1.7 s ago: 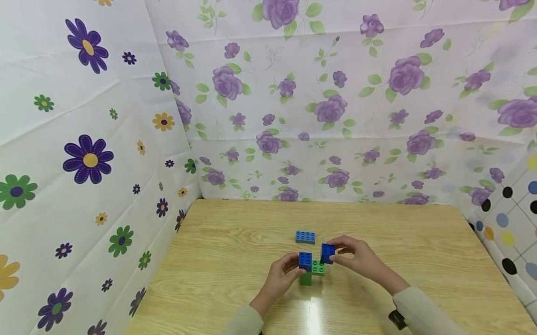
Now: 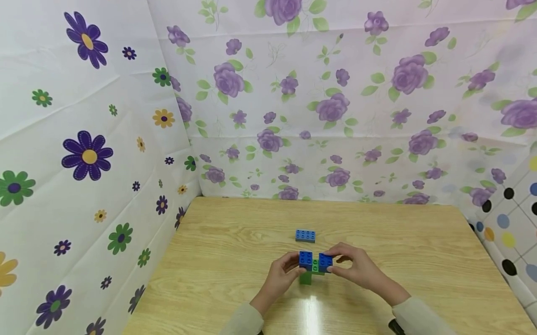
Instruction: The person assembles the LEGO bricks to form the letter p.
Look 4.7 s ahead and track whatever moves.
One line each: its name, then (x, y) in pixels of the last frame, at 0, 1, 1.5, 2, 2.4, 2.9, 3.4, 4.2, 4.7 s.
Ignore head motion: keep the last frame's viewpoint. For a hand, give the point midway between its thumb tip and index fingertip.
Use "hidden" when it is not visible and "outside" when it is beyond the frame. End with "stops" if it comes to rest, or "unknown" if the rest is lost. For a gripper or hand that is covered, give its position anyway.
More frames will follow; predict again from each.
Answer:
right hand: (320, 258) (321, 258) (321, 247) (318, 230) (311, 225) (306, 225) (303, 230) stops

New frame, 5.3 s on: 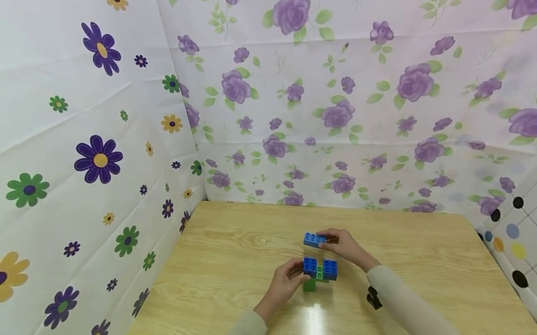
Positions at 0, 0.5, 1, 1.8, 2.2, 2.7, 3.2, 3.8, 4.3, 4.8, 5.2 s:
light blue 2x4 LEGO brick: (315, 240) (316, 243) (315, 248) (317, 260) (317, 260) stops
right hand: (313, 237) (314, 239) (315, 244) (315, 255) (316, 257) (316, 262) (314, 264) (314, 265) (315, 266) (326, 260) (330, 264)

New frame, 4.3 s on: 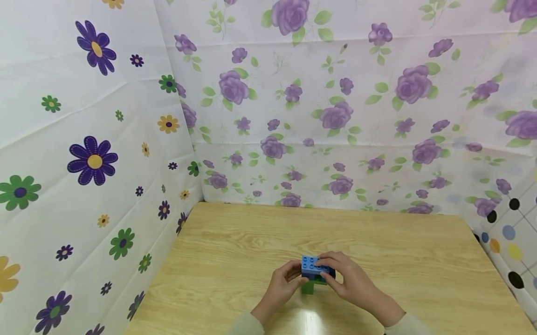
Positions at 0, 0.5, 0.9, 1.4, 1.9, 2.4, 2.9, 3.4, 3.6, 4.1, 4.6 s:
dark blue square LEGO block: (331, 273) (331, 273) (332, 274) (332, 274) (330, 273) (329, 267) (326, 262) (325, 259) stops
light blue 2x4 LEGO brick: (315, 265) (315, 265) (316, 266) (315, 265) (315, 264) (315, 253) (313, 247) stops
left hand: (303, 268) (304, 268) (304, 268) (300, 268) (300, 266) (299, 259) (297, 256) (296, 255) (296, 255) (296, 257) (297, 260)
right hand: (313, 269) (325, 262) (329, 266) (329, 267) (329, 265) (329, 257) (327, 253) (323, 252) (322, 253) (321, 256) (320, 259)

